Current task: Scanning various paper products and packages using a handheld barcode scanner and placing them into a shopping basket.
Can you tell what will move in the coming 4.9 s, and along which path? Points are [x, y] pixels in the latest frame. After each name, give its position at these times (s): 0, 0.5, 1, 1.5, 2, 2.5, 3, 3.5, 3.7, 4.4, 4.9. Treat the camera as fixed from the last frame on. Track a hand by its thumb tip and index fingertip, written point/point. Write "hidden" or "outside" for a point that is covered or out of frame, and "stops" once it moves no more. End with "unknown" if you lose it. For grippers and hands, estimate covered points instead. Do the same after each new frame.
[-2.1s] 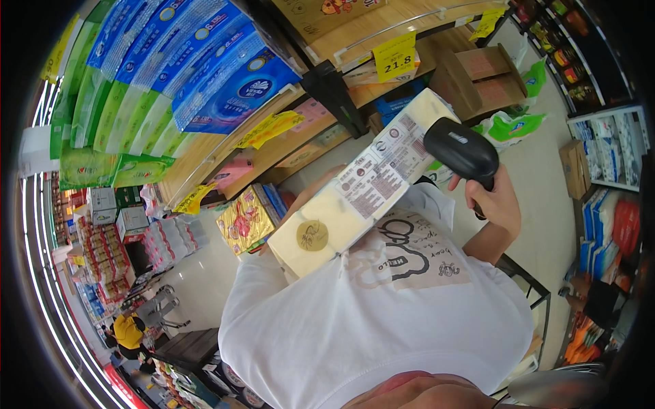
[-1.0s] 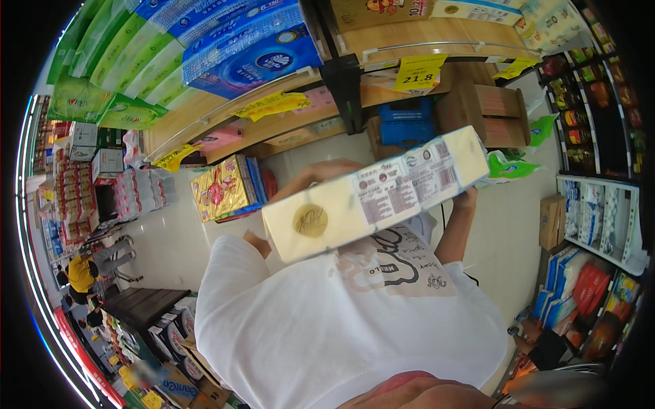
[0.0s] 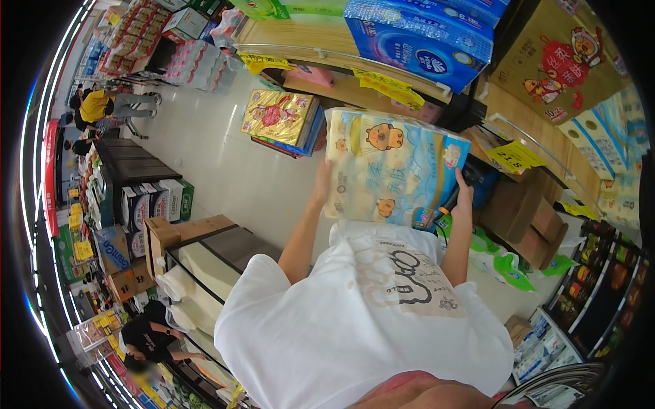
cream and light-blue toilet paper pack: [393, 169] [385, 171] [365, 160] [307, 137] [268, 118] [286, 109] [278, 116] [274, 115] [273, 115] [266, 113] [266, 113]
black handheld barcode scanner: [450, 196] [451, 184] [431, 175] [360, 144] [308, 115] [340, 132] [319, 148] [318, 148] [322, 148] [348, 150] [411, 160]
left hand: [329, 160]/[343, 158] [337, 161]/[335, 159] [321, 147]/[319, 144] [272, 123]/[275, 131] [236, 111]/[238, 116] [284, 133]/[279, 119] [271, 139]/[269, 124] [268, 137]/[268, 129] [270, 143]/[268, 134] [297, 106]/[302, 103] [391, 40]/[394, 28]
right hand: [458, 169]/[455, 169] [444, 172]/[442, 174] [422, 162]/[420, 164] [356, 128]/[357, 131] [302, 104]/[304, 110] [328, 135]/[334, 141] [305, 157]/[320, 160] [307, 155]/[320, 161] [310, 157]/[323, 160] [338, 161]/[348, 157] [399, 169]/[405, 173]

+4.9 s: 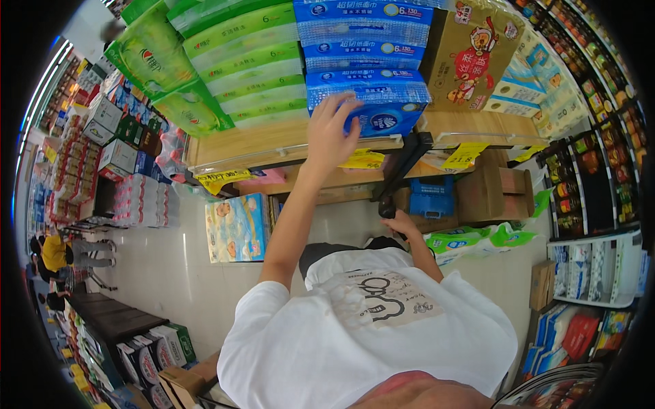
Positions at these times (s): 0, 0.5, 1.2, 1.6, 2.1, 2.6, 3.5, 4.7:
dark blue Vinda tissue pack: [368, 103] [365, 105] [349, 123] [348, 151] [344, 181] [361, 191] [399, 190] [376, 218]
black handheld barcode scanner: [387, 209] [403, 213] [404, 205] [438, 174] [421, 182] [434, 198] hidden [438, 187]
left hand: [356, 117]/[357, 106] [375, 107]/[364, 98] [335, 53]/[323, 68] [268, 99]/[266, 125] [291, 148]/[284, 172] [335, 157]/[324, 180] [301, 191]/[302, 170] [332, 210]/[342, 210]
right hand: [383, 221]/[388, 222] [398, 223]/[401, 224] [399, 212]/[400, 214] [423, 183]/[424, 176] [398, 205]/[411, 167] [399, 228]/[414, 182] [471, 208]/[462, 184] [432, 186]/[426, 190]

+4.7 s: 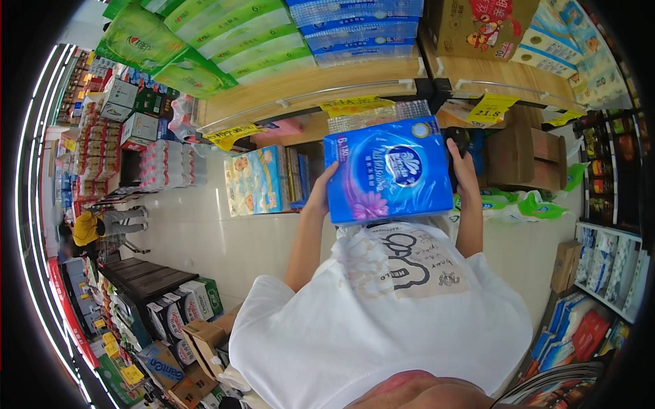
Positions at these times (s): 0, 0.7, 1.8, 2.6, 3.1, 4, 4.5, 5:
dark blue Vinda tissue pack: [388, 171] [374, 164] [318, 185] [279, 195] [257, 186] [264, 184] [262, 180] [248, 179]
black handheld barcode scanner: [457, 142] [448, 132] [401, 168] [321, 158] [321, 161] [308, 169] [300, 162] [300, 158]
left hand: [336, 161]/[349, 162] [320, 172]/[344, 161] [271, 216]/[285, 193] [250, 212]/[261, 206] [230, 190]/[238, 186] [235, 185]/[232, 187] [239, 209]/[247, 209] [233, 189]/[223, 186]
right hand: [450, 140]/[444, 144] [447, 156]/[428, 129] [419, 165]/[407, 181] [314, 166]/[325, 163] [313, 169]/[323, 170] [299, 175]/[306, 180] [292, 169]/[300, 172] [293, 164]/[298, 168]

